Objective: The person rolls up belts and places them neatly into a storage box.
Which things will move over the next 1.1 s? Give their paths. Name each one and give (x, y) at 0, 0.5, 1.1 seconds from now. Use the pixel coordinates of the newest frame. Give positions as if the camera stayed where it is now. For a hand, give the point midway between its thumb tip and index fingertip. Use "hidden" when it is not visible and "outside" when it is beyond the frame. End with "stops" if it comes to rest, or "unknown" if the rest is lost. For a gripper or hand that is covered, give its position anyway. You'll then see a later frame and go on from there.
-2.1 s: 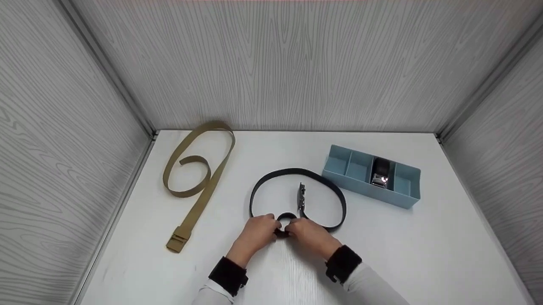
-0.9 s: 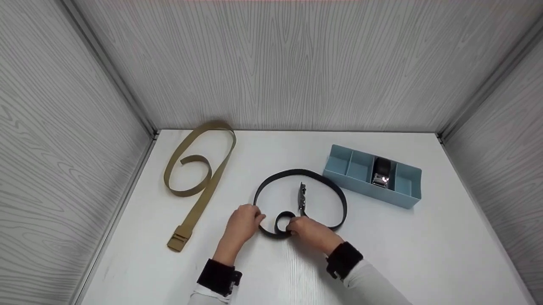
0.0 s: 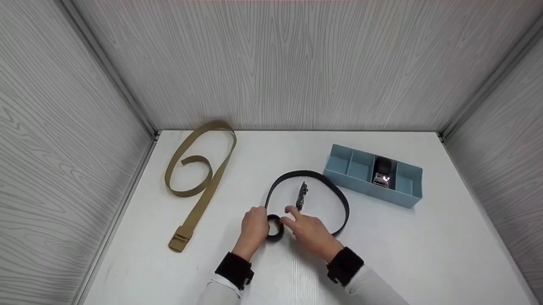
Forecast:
black belt with dark metal buckle: (300, 202) (301, 202) (315, 202)
left hand: (260, 216) (242, 212) (241, 214)
right hand: (287, 221) (347, 236) (386, 233)

